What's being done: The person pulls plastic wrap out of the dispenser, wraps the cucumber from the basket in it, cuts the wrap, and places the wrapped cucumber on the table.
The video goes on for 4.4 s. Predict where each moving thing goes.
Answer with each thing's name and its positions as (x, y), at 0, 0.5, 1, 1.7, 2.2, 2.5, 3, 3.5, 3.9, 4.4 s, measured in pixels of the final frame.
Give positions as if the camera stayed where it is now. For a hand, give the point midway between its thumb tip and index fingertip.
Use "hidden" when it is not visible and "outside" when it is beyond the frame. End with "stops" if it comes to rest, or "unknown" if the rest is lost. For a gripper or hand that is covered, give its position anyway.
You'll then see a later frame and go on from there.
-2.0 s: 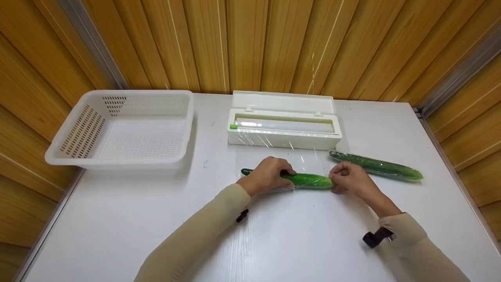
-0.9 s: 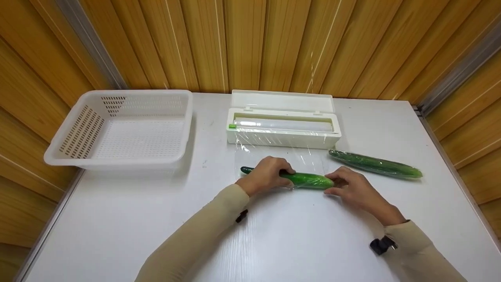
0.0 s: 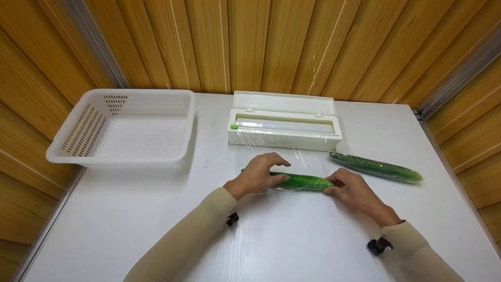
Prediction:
left hand: (292, 175) (248, 195) (243, 195) (242, 188) (245, 174) (246, 171) (247, 169) (247, 173) (245, 178) (248, 179)

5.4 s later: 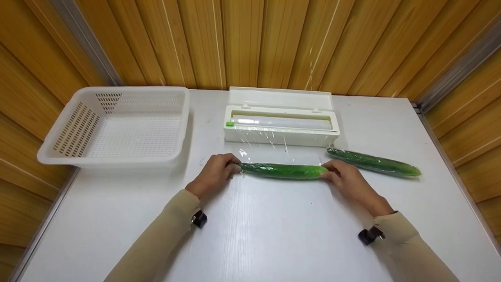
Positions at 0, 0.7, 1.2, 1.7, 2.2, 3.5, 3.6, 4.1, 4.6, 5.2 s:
green cucumber: (283, 171) (283, 167) (281, 165) (282, 163) (282, 161) stops
left hand: (245, 170) (245, 164) (246, 165) (246, 164) (245, 159) stops
right hand: (326, 174) (325, 170) (325, 169) (325, 163) (324, 162) (323, 163) (323, 162) stops

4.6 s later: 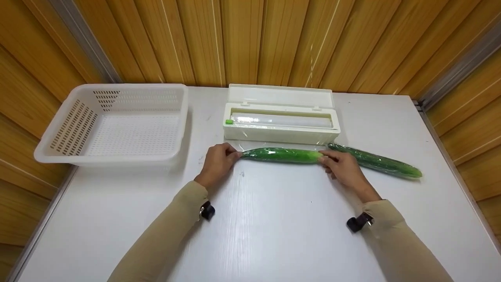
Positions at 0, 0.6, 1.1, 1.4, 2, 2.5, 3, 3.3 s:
left hand: (243, 157) (243, 157) (234, 140) (234, 125) stops
right hand: (324, 157) (324, 157) (325, 156) (326, 153) (327, 147) (322, 143) (306, 135) (286, 128)

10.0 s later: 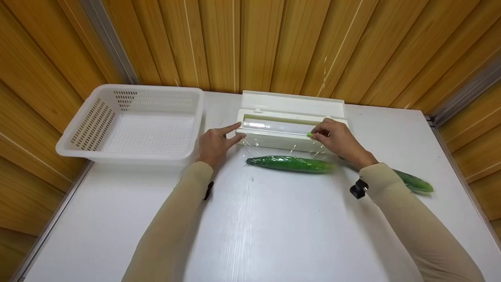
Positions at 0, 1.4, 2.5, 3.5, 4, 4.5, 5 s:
small green cutter slider: (309, 135) (328, 137) (341, 138) (346, 139) (346, 137) hidden hidden
right hand: (315, 139) (336, 141) (348, 142) (354, 143) (352, 141) (344, 146) (344, 146)

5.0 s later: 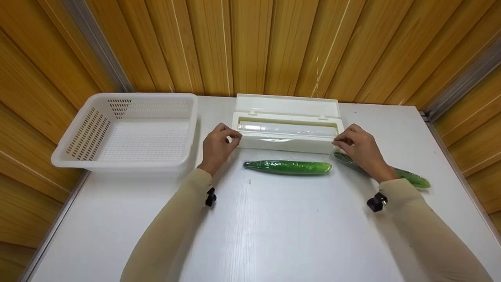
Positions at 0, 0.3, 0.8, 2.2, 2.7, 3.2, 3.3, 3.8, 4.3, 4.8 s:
clear plastic wrap sheet: (287, 153) (287, 154) (287, 154) (288, 155) (288, 159) (289, 163) (289, 163) (289, 167) stops
left hand: (244, 140) (243, 142) (242, 142) (244, 148) (244, 159) (244, 167) (243, 169) (243, 177) (242, 185) (243, 181)
right hand: (339, 145) (339, 146) (339, 145) (343, 151) (344, 163) (345, 170) (345, 171) (346, 177) (343, 182) (339, 181)

